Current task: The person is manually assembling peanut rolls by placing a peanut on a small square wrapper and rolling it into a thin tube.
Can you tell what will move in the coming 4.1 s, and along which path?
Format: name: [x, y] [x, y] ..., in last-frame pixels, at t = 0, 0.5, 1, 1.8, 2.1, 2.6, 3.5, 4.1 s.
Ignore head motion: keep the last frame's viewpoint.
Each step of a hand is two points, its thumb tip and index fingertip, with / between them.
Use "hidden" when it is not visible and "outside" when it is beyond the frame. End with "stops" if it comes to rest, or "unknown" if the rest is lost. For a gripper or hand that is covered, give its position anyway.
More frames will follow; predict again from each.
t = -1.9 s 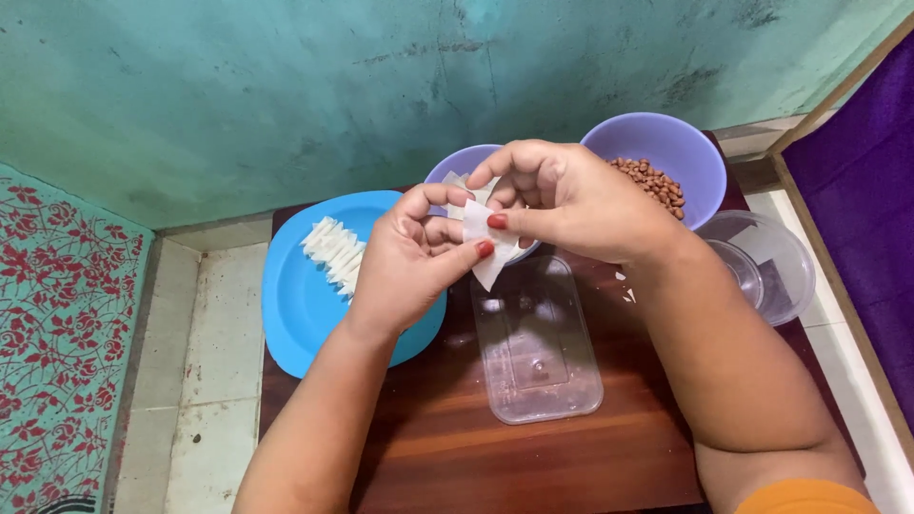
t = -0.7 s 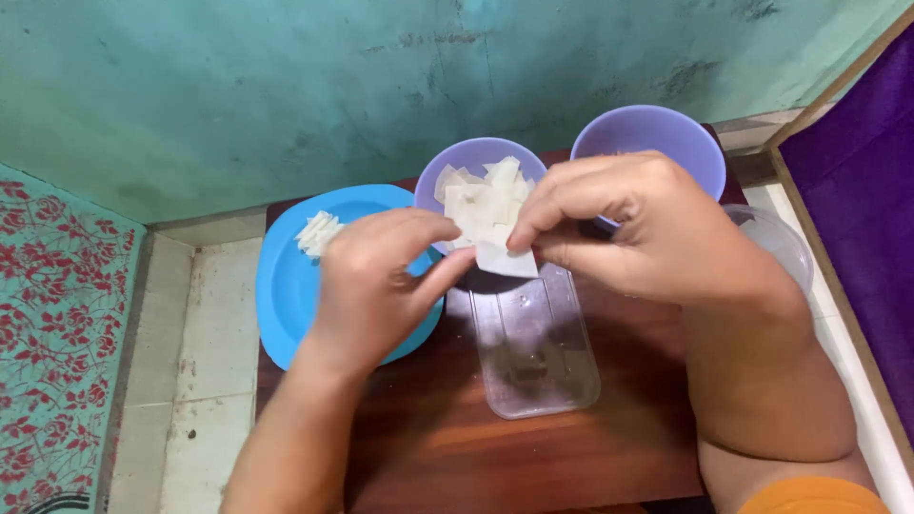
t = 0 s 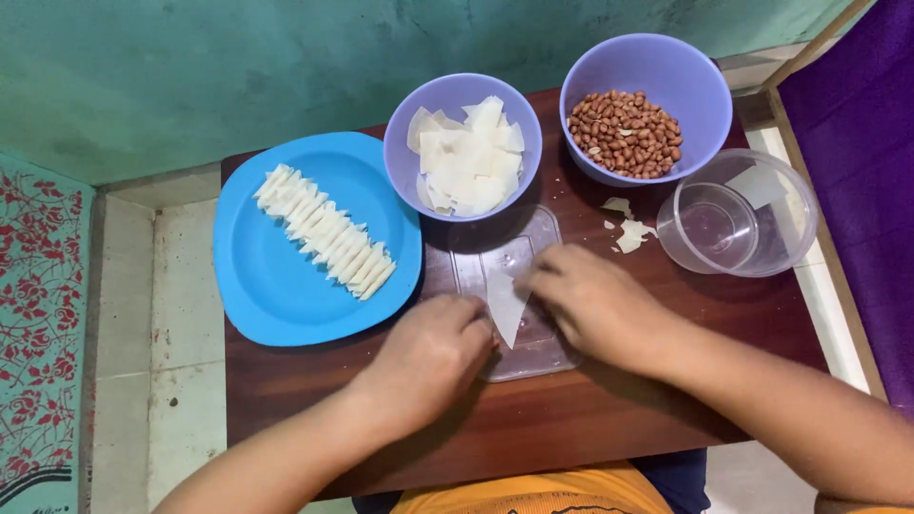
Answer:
small white pastry wrapper: [504, 306] [511, 292] [514, 278] stops
left hand: [495, 336]/[478, 338] [507, 345]/[488, 335] [522, 362]/[515, 314] [520, 368]/[516, 315] [521, 364]/[516, 313] [524, 338]/[511, 295] [517, 320]/[516, 314] [515, 316]/[513, 314]
right hand: [539, 304]/[518, 287] [558, 300]/[522, 291] [593, 283]/[550, 267] [594, 140]/[580, 133] [598, 134]/[584, 134] [556, 279]/[558, 278] [531, 313]/[532, 312] [526, 314]/[530, 311]

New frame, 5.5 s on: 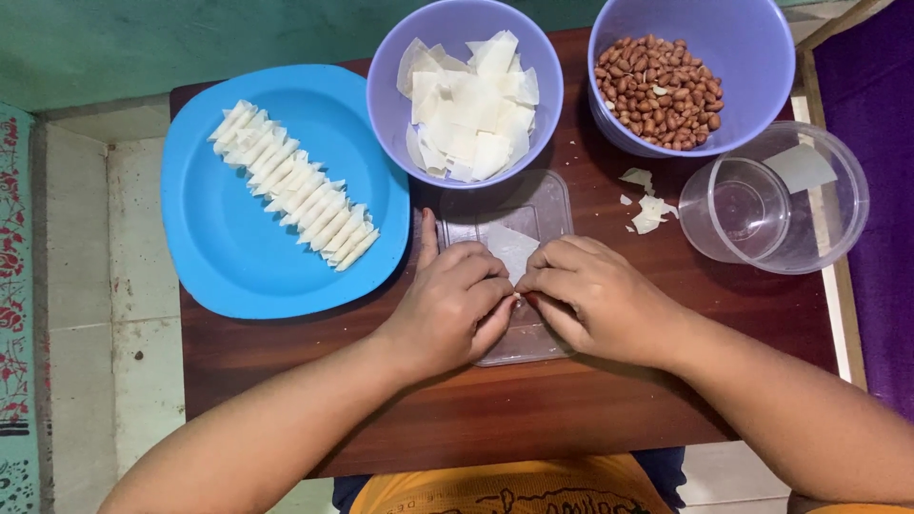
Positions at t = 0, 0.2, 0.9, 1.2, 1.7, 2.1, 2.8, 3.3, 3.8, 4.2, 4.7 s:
right hand: [535, 295]/[525, 290] [543, 292]/[527, 288] [529, 303]/[524, 291] [522, 296]/[521, 291] [521, 293]/[524, 289] [533, 287]/[522, 283] [544, 285]/[532, 277] [523, 294]/[524, 287] [522, 291]/[528, 284] [546, 277]/[527, 272] [536, 281]/[527, 271]

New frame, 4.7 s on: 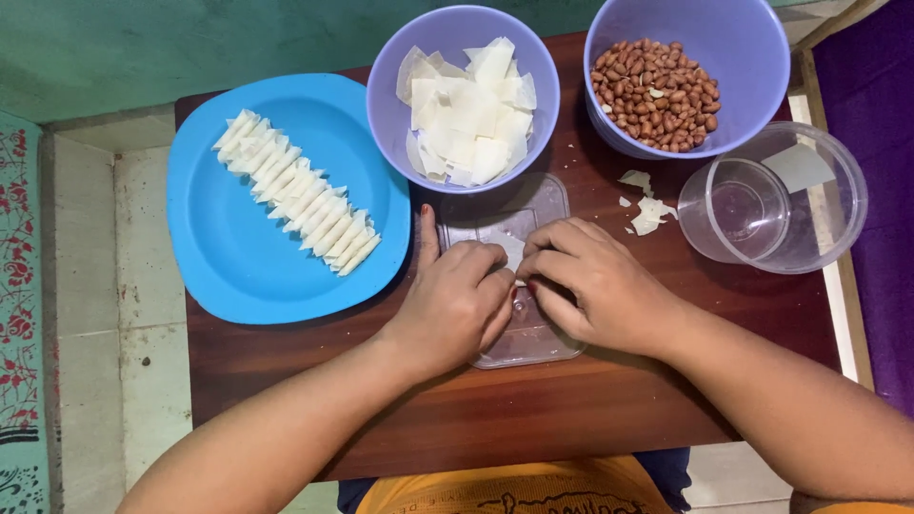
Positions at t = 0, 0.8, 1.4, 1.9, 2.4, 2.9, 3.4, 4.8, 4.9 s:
right hand: [535, 284]/[526, 275] [544, 271]/[527, 266] [550, 273]/[528, 268] [544, 275]/[528, 268] [524, 281]/[532, 273] [532, 276]/[527, 268] [534, 273]/[528, 263] [531, 280]/[529, 269] [529, 280]/[528, 269]

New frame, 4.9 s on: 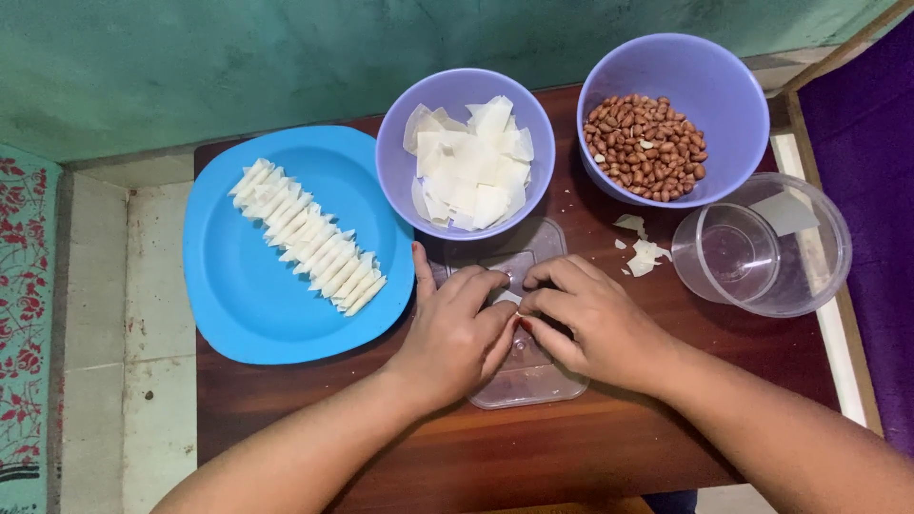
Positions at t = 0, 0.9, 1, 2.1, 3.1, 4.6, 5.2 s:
small white pastry wrapper: [511, 303] [521, 306] [519, 308] [523, 328] [541, 323] [267, 185] [252, 170]
left hand: [515, 319]/[513, 309] [517, 311]/[512, 303] [515, 313]/[511, 305] [516, 337]/[516, 337] [519, 340]/[532, 329] [265, 189]/[266, 189] [256, 184]/[258, 192]
right hand: [529, 321]/[528, 310] [527, 313]/[526, 300] [529, 311]/[526, 302] [529, 331]/[521, 323] [532, 329]/[532, 333] [536, 326]/[523, 307] [528, 330]/[514, 314]

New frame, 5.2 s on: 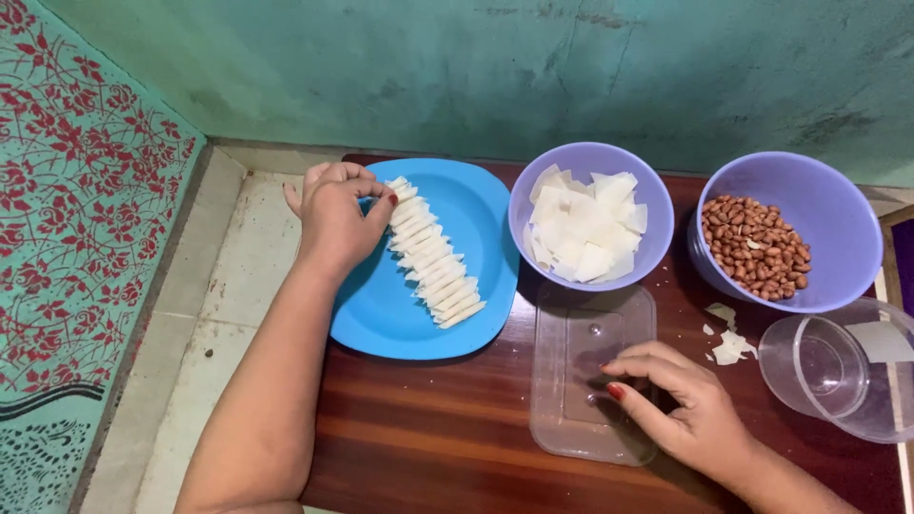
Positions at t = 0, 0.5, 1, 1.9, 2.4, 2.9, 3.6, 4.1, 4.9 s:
small square white pastry wrapper: hidden hidden hidden hidden [575, 206] [579, 209] [593, 307] [595, 359] [588, 365]
left hand: [392, 198]/[391, 204] [391, 200]/[388, 207] [370, 170]/[398, 205] [565, 250]/[558, 237] [593, 207]/[577, 193] [553, 202]/[600, 188] [566, 297]/[624, 267] [560, 390]/[584, 372] [578, 410]/[585, 382]
right hand: [614, 390]/[602, 371] [615, 390]/[603, 371] [619, 389]/[606, 375] [612, 394]/[607, 386] [616, 398]/[607, 387] [619, 400]/[610, 393] [648, 369]/[635, 356] [632, 361]/[620, 353] [619, 380]/[610, 367]

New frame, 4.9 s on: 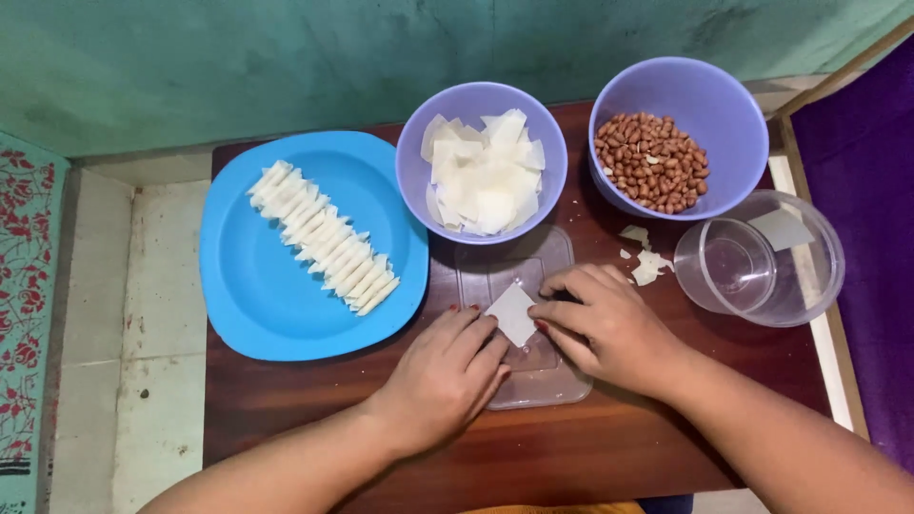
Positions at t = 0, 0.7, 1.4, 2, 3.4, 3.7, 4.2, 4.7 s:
right hand: [545, 323]/[533, 312] [742, 170]/[732, 151] [668, 168]/[627, 139] [636, 192]/[604, 136] [661, 166]/[669, 173] [657, 169]/[649, 162] [677, 169]/[676, 167] [537, 339]/[543, 335]

